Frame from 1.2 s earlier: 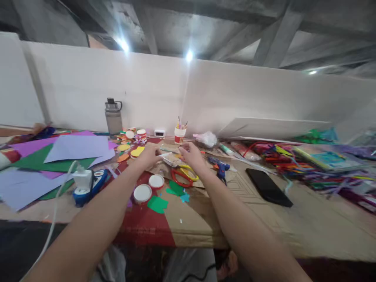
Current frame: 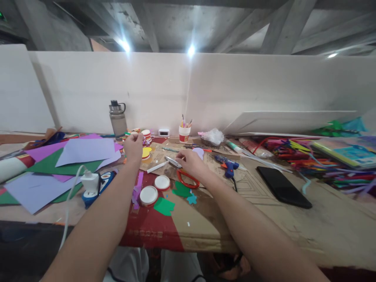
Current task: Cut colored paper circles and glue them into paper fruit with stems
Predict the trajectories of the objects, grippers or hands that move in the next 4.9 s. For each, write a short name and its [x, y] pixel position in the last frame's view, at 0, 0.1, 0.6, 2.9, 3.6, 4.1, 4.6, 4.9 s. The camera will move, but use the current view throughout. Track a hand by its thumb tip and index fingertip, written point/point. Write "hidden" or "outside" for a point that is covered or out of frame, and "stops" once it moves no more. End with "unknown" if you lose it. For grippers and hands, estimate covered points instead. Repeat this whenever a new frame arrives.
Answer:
yellow paper-covered disc: [146, 152] [146, 152] [147, 150] [142, 135] [147, 135] [147, 134] [146, 135] [156, 140]
white paper cup base: [162, 183] [162, 183] [162, 183] hidden hidden hidden [140, 157] [140, 157]
left hand: [143, 134]/[144, 138] [141, 137]/[141, 139] [151, 155]/[143, 148] [157, 136]/[146, 131] [161, 139]/[149, 131] [157, 141]/[148, 135] [160, 136]/[150, 131] [167, 143]/[159, 135]
right hand: [177, 159]/[176, 161] [177, 159]/[177, 162] [166, 186]/[160, 174] unknown

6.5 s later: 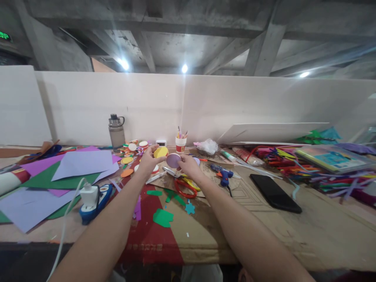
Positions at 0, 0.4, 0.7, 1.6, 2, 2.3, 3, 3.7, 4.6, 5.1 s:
yellow paper-covered disc: [160, 153] [169, 160] [169, 175] [166, 181] stops
orange paper-covered disc with white rim: hidden hidden hidden hidden hidden hidden [165, 168] [166, 171] [165, 160] [163, 157]
orange and purple paper-covered disc: [173, 161] [182, 153] [181, 154] [169, 164] [173, 164] [169, 165] [175, 160] [173, 160] [170, 198] [169, 202]
left hand: [168, 157]/[160, 146] [175, 166]/[170, 157] [171, 184]/[171, 173] [169, 152]/[176, 155] [178, 161]/[178, 154] [166, 151]/[171, 150] [167, 161]/[165, 166] [164, 165]/[165, 165] [165, 159]/[163, 157] [163, 156]/[162, 155]
right hand: [178, 163]/[173, 161] [186, 157]/[183, 154] [185, 156]/[183, 154] [170, 164]/[170, 161] [171, 159]/[170, 160] [170, 160]/[168, 160] [177, 157]/[175, 156] [176, 157]/[174, 157] [168, 192]/[165, 192] [167, 184]/[169, 187]

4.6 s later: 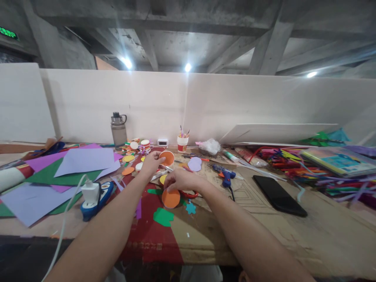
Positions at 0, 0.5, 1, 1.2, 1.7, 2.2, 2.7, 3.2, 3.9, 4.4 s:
scissors with red and yellow handles: [188, 192] [188, 192] [183, 184] [183, 183] [185, 165] [187, 158] [189, 157] [185, 156] [182, 157] [185, 155]
orange paper-covered disc with white rim: [166, 158] [165, 155] [160, 154] [160, 153] [159, 155] [158, 154] [164, 157] [167, 159] [167, 160] [161, 154]
left hand: [167, 158]/[164, 156] [165, 155]/[163, 153] [161, 152]/[158, 151] [160, 152]/[157, 152] [159, 153]/[156, 154] [159, 152]/[155, 154] [166, 154]/[165, 151] [170, 157]/[170, 154] [170, 153]/[173, 153] [159, 144]/[164, 148]
right hand: [169, 191]/[165, 191] [168, 183]/[169, 186] [185, 185]/[185, 177] [188, 186]/[184, 179] [181, 167]/[177, 158] [180, 155]/[182, 152] [180, 149]/[183, 150] [176, 151]/[178, 147] [173, 155]/[175, 150] [175, 153]/[178, 147]

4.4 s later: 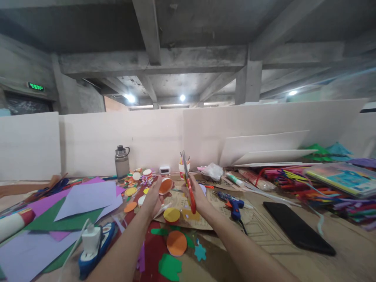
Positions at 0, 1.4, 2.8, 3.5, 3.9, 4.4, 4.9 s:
scissors with red and yellow handles: [189, 186] [181, 209] stops
orange paper-covered disc with white rim: [166, 186] [155, 183] stops
left hand: [163, 177]/[168, 179] [150, 175]/[156, 173] [153, 177]/[157, 175] [153, 176]/[157, 174] [149, 176]/[154, 174] stops
right hand: [179, 186]/[182, 178] [169, 205]/[175, 209] [170, 204]/[175, 213] [166, 208]/[172, 209] [169, 205]/[175, 213] [172, 198]/[178, 216] [171, 199]/[176, 214]

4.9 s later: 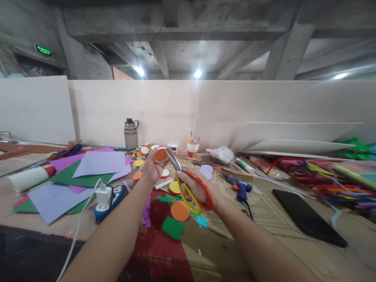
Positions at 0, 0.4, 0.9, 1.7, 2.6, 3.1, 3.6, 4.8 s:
scissors with red and yellow handles: [186, 181] [187, 181] [187, 181] [187, 181] [187, 180] [193, 175] stops
right hand: [178, 172]/[181, 186] [178, 171]/[180, 186] [179, 171]/[181, 185] [179, 172]/[183, 187] [175, 174]/[178, 181] [189, 171]/[185, 164] [195, 173]/[188, 164] [192, 175]/[186, 168]

